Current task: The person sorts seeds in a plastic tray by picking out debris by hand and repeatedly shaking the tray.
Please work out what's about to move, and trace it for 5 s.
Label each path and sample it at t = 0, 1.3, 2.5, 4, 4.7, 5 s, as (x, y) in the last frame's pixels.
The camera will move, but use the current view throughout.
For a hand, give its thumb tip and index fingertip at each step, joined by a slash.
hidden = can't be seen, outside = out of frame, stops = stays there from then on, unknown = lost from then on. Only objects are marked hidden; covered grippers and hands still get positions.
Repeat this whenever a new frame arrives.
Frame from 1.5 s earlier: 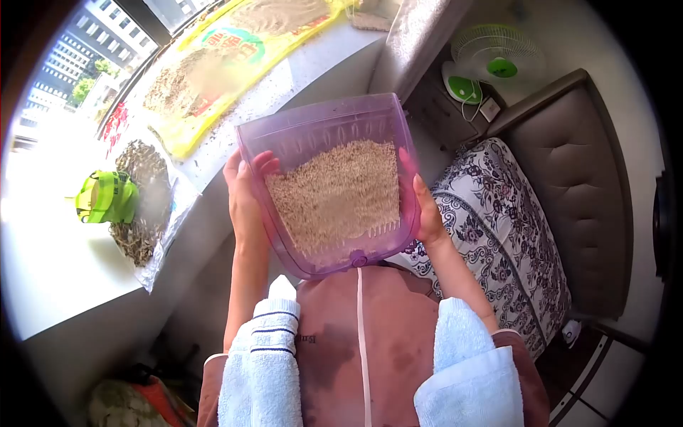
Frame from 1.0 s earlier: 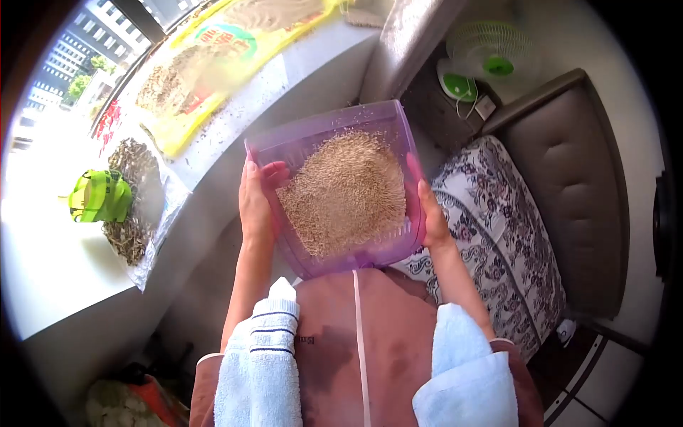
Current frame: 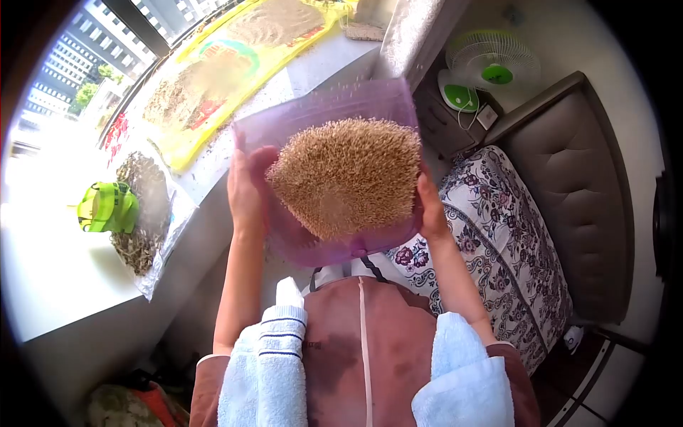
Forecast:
translucent purple plastic tray of seeds: (333, 173) (346, 199) (352, 196) (349, 181) (350, 198) (358, 156)
left hand: (236, 157)/(247, 137) (261, 166)/(267, 156) (263, 164)/(278, 156) (250, 158)/(256, 141) (269, 165)/(274, 153) (249, 154)/(255, 135)
right hand: (426, 177)/(414, 147) (423, 181)/(405, 165) (431, 179)/(414, 161) (438, 181)/(424, 154) (429, 190)/(414, 173) (454, 178)/(441, 141)

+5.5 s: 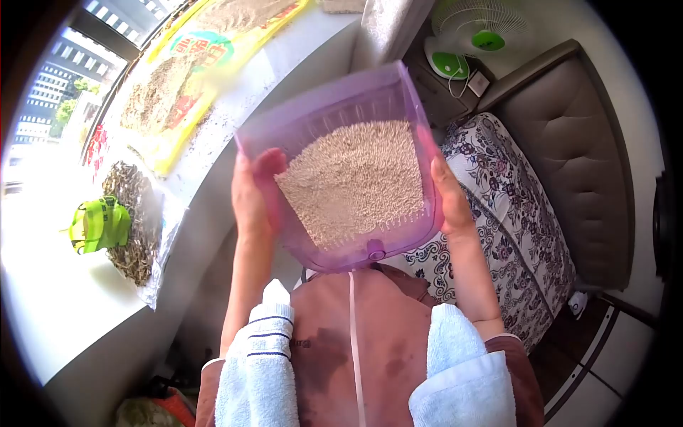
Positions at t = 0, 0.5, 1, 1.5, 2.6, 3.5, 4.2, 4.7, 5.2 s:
translucent purple plastic tray of seeds: (344, 171) (349, 181) (342, 186) (333, 182) (346, 172) (343, 183) (319, 181) (319, 172) (319, 146)
left hand: (240, 155)/(248, 138) (253, 161)/(261, 147) (251, 163)/(257, 148) (241, 162)/(247, 146) (245, 156)/(250, 136) (258, 153)/(265, 142) (239, 161)/(261, 156) (242, 164)/(264, 157) (235, 160)/(252, 145)
right hand: (437, 161)/(419, 137) (433, 162)/(412, 145) (428, 173)/(408, 153) (427, 172)/(409, 150) (438, 173)/(421, 147) (414, 180)/(409, 152) (383, 185)/(375, 148) (380, 159)/(362, 133) (375, 133)/(355, 107)

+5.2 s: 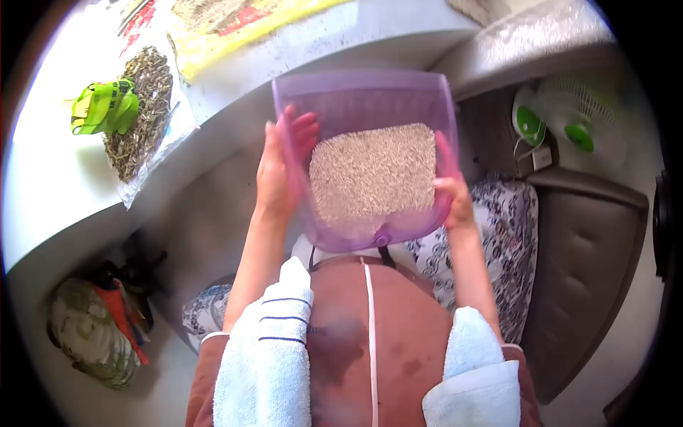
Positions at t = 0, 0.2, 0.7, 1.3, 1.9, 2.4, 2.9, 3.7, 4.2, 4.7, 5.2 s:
translucent purple plastic tray of seeds: (367, 160) (317, 145) (277, 39) (282, 15) (265, 26) (260, 29) (262, 28) (252, 29) (251, 27) (258, 22) (262, 14)
left hand: (265, 126)/(294, 113) (223, 136)/(250, 120) (206, 36)/(230, 31) (220, 24)/(239, 20) (210, 39)/(229, 33) (207, 41)/(225, 36) (206, 41)/(224, 37) (197, 45)/(216, 39) (199, 43)/(218, 36) (204, 37)/(221, 33) (205, 34)/(222, 28)
right hand: (434, 183)/(429, 135) (392, 152)/(389, 102) (339, 38)/(346, 15) outside/(326, 3) (299, 10)/(306, 7) (298, 9)/(304, 9) (301, 5)/(305, 7) (291, 14)/(299, 10) (295, 6)/(298, 5) (300, 1)/(302, 3) outside

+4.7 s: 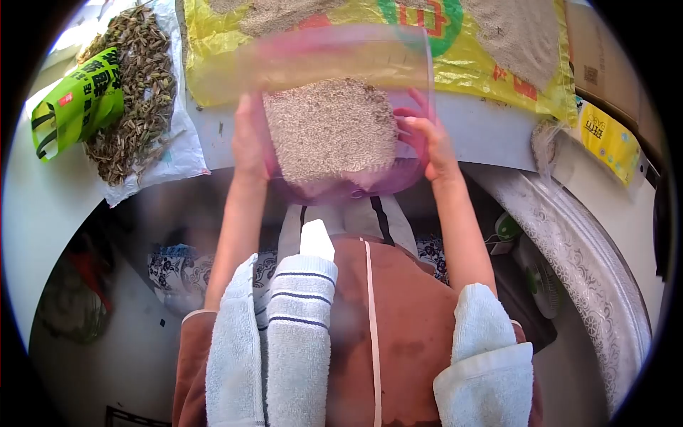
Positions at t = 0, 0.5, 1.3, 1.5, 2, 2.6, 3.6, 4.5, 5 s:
translucent purple plastic tray of seeds: (339, 113) (351, 110) (351, 104) (318, 105) (349, 102) (318, 104) (337, 103) (339, 113) (306, 100)
left hand: (245, 99)/(272, 84) (250, 106)/(278, 88) (250, 90)/(283, 74) (224, 99)/(255, 82) (245, 108)/(268, 83) (232, 121)/(252, 97) (246, 118)/(260, 96) (247, 114)/(263, 98) (221, 99)/(242, 81)
right hand: (411, 120)/(407, 94) (423, 124)/(416, 89) (423, 106)/(416, 82) (396, 111)/(394, 81) (441, 85)/(423, 68) (415, 76)/(395, 63) (426, 83)/(407, 69) (425, 92)/(404, 85) (397, 83)/(380, 73)

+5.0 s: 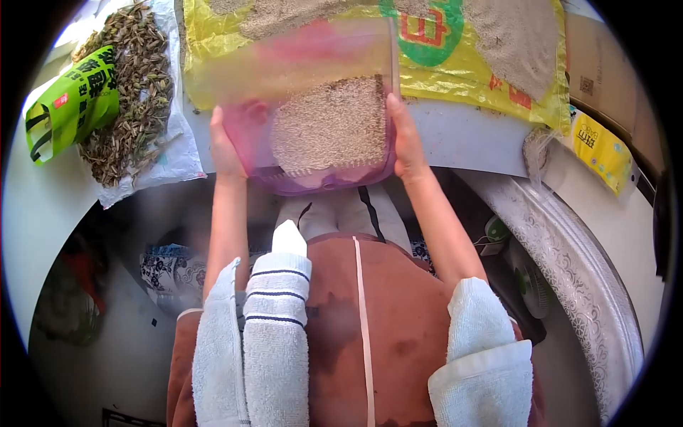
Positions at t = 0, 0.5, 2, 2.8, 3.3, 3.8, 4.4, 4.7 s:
translucent purple plastic tray of seeds: (307, 109) (296, 91) (350, 100) (348, 89) (338, 94) (315, 97) (342, 107) (323, 116)
left hand: (221, 105)/(242, 87) (209, 87)/(233, 71) (261, 88)/(278, 69) (250, 92)/(268, 73) (244, 96)/(266, 77) (226, 100)/(253, 82) (248, 111)/(269, 92) (235, 124)/(258, 104)
right hand: (397, 96)/(380, 83) (383, 76)/(368, 70) (433, 79)/(405, 75) (432, 70)/(405, 67) (426, 79)/(403, 73) (405, 77)/(386, 71) (423, 77)/(401, 76) (410, 80)/(389, 75)

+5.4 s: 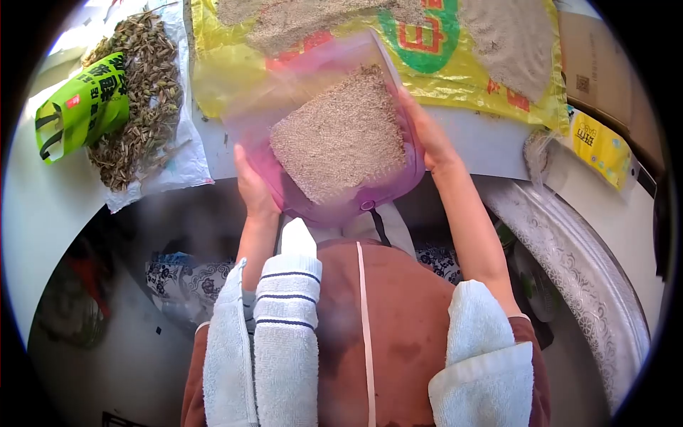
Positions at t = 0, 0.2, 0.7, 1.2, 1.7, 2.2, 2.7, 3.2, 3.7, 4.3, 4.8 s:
translucent purple plastic tray of seeds: (329, 130) (331, 134) (315, 133) (320, 137) (337, 130) (355, 121) (342, 124) (335, 117) (355, 124) (346, 154) (359, 156)
left hand: (238, 145)/(260, 124) (237, 150)/(259, 128) (231, 150)/(256, 131) (237, 147)/(261, 129) (250, 138)/(275, 119) (262, 116)/(285, 102) (251, 122)/(274, 113) (267, 146)/(272, 131) (270, 173)/(282, 157) (420, 170)/(438, 154) (422, 153)/(431, 145)
right hand: (401, 85)/(380, 81) (404, 92)/(384, 87) (399, 95)/(381, 89) (401, 103)/(383, 96) (420, 96)/(397, 89) (434, 89)/(411, 85) (418, 88)/(397, 87) (457, 87)/(432, 76) (451, 148)/(427, 124) (457, 163)/(432, 132) (466, 176)/(439, 145)

